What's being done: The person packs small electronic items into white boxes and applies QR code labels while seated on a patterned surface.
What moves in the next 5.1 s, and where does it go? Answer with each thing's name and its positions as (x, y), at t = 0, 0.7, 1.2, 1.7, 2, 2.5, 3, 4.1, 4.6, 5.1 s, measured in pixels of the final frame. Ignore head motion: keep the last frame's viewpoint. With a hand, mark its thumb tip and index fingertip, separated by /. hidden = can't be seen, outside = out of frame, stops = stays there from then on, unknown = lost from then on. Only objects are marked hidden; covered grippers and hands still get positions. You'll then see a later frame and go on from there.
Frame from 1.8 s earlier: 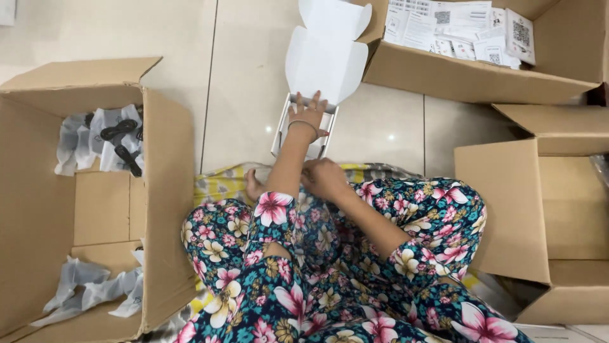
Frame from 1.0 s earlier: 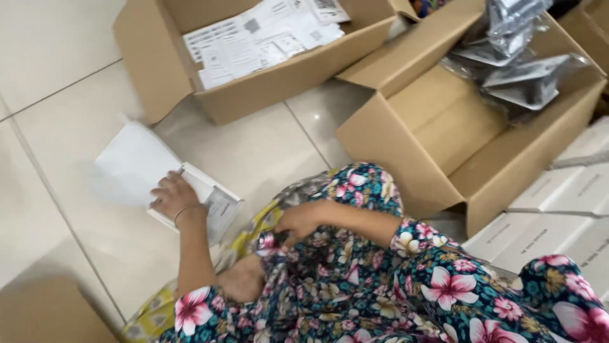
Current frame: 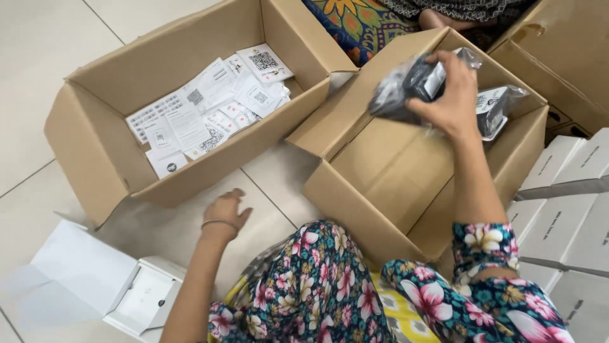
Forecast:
plastic-wrapped QR speaker device: (423, 86) (232, 248) (251, 242) (163, 291) (147, 299) (147, 293) (153, 307) stops
QR code card packet: hidden hidden hidden hidden hidden hidden hidden (220, 99) (232, 124) (199, 91)
long white barcode label sheet: (157, 112) (157, 112) (157, 112) (157, 112) (157, 112) (157, 112) (157, 112) (171, 82) (171, 86) (145, 104)
left hand: (251, 210)/(241, 195) (224, 217)/(222, 214) (234, 235)/(230, 225) (135, 278)/(132, 273) (134, 284)/(122, 296) (124, 284)/(106, 284) (172, 133)/(170, 125) (171, 97)/(170, 93) (211, 108)/(205, 109) (184, 75)/(167, 80)
right hand: (412, 101)/(434, 64) (232, 234)/(229, 216) (260, 202)/(261, 205) (171, 264)/(162, 242) (149, 272)/(145, 260) (143, 276)/(148, 257) (178, 102)/(184, 97) (210, 73)/(204, 68) (222, 107)/(208, 81) (197, 54)/(199, 61)

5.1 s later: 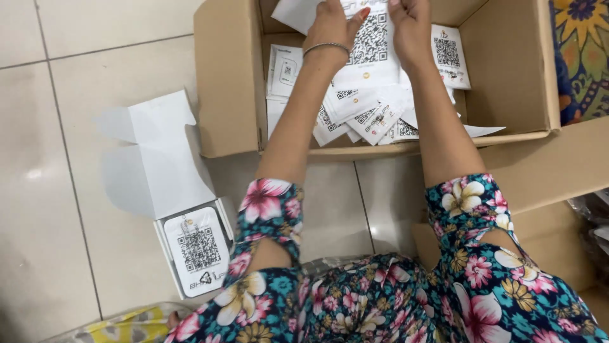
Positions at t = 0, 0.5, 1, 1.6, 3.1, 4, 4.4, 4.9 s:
white Jio product box: (196, 246) (196, 246) (185, 222) (150, 243) (161, 240) (161, 253) (167, 257) (170, 250)
QR code card packet: (366, 43) (194, 226) (203, 210) (180, 232) hidden hidden hidden hidden
left hand: (361, 12)/(334, 5) (176, 206)/(156, 193) (181, 190)/(151, 182) (95, 207)/(128, 166) (102, 228)/(139, 190) (149, 243)/(145, 211) (178, 276)/(166, 240) (196, 253)/(159, 236)
right hand: outside/(389, 3) (208, 203)/(203, 184) (231, 193)/(215, 179) (204, 192)/(194, 139) (212, 225)/(195, 172) (199, 213)/(201, 200) (222, 257)/(195, 228) (202, 257)/(199, 216)

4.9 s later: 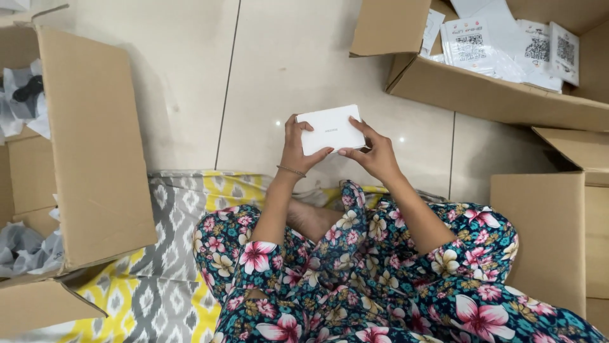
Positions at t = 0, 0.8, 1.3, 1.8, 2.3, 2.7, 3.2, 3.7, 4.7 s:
white Jio product box: (330, 131) (313, 149) (322, 143) (336, 140) outside outside outside outside hidden
left hand: (331, 150)/(309, 127) (348, 178)/(343, 161) (307, 167)/(312, 125) (318, 169)/(319, 145) outside outside outside outside outside
right hand: (340, 151)/(349, 119) (319, 139)/(316, 134) (336, 174)/(342, 120) (349, 170)/(371, 134) outside outside outside unknown

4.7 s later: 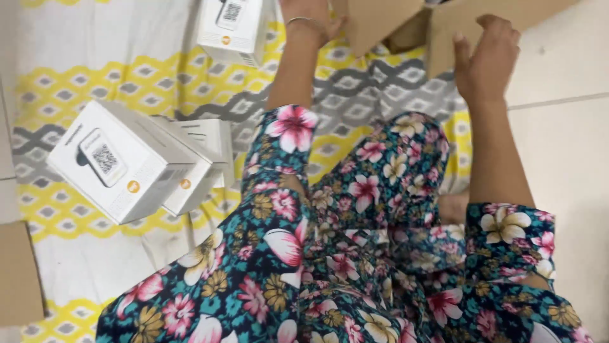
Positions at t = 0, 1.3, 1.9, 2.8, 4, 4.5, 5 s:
white Jio product box: hidden (524, 190) (512, 218) (515, 203) (504, 186) stops
left hand: (323, 18)/outside (477, 187)/(558, 179) (476, 198)/(548, 211) unknown
right hand: (466, 49)/(482, 29) (550, 206)/(552, 203) (518, 241)/(511, 239) (519, 216)/(539, 203) outside outside outside

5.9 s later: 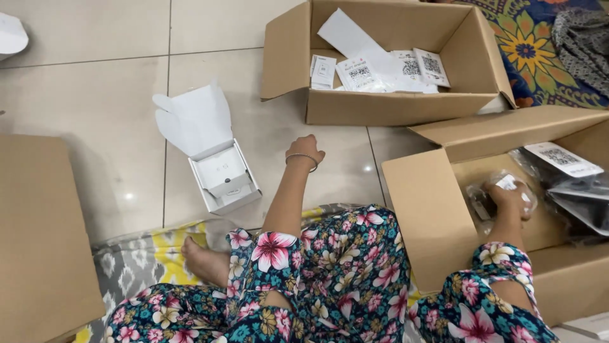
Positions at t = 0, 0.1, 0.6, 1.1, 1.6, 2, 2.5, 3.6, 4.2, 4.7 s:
plastic-wrapped QR speaker device: (500, 198) (497, 194) (378, 118) (281, 188) (296, 187) (215, 168) (205, 174) (207, 173) (207, 173) hidden
QR code card packet: (360, 75) (360, 75) (360, 75) (360, 75) (360, 75) (360, 75) (360, 75) (317, 121) (265, 108) (221, 170)
left hand: (324, 153)/(315, 144) (319, 157)/(311, 149) (364, 119)/(367, 106) (274, 154)/(271, 153) (288, 185)/(283, 178) (211, 153)/(204, 164) (201, 167)/(187, 161) (314, 103)/(311, 87) (245, 91)/(239, 72) (208, 166)/(202, 153)
right hand: (485, 183)/(521, 181) (493, 184)/(537, 187) (374, 139)/(434, 89) (291, 150)/(288, 142) (319, 165)/(312, 165) (239, 159)/(240, 152) (226, 165)/(228, 150) (318, 127)/(329, 98) (276, 105)/(276, 88) (231, 163)/(222, 145)

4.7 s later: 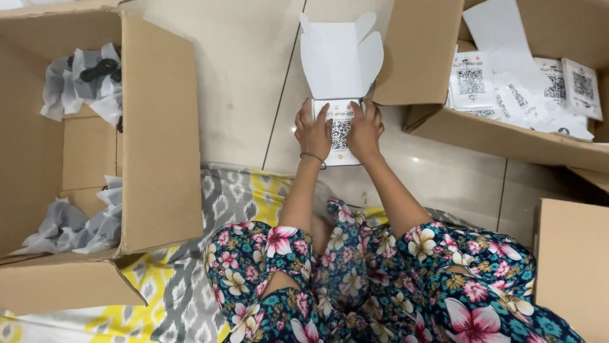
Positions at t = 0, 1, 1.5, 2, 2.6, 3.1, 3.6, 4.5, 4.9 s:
white Jio product box: (339, 130) (326, 142) (327, 139) (327, 149) (334, 132) (332, 124) (334, 124) (336, 129) (333, 131)
QR code card packet: (339, 132) (324, 151) (324, 151) hidden hidden hidden hidden hidden hidden
left hand: (329, 123)/(328, 106) (310, 138)/(295, 100) (315, 148)/(299, 103) (304, 175)/(306, 140) (302, 129)/(298, 109) (301, 123)/(291, 99) (304, 123)/(295, 98) (336, 155)/(306, 112) (334, 156)/(301, 115)
right hand: (356, 129)/(354, 105) (356, 140)/(346, 94) (353, 146)/(345, 99) (359, 177)/(351, 145) (369, 125)/(361, 100) (373, 95)/(363, 85) (366, 78)/(356, 92) (346, 149)/(359, 119) (346, 154)/(354, 117)

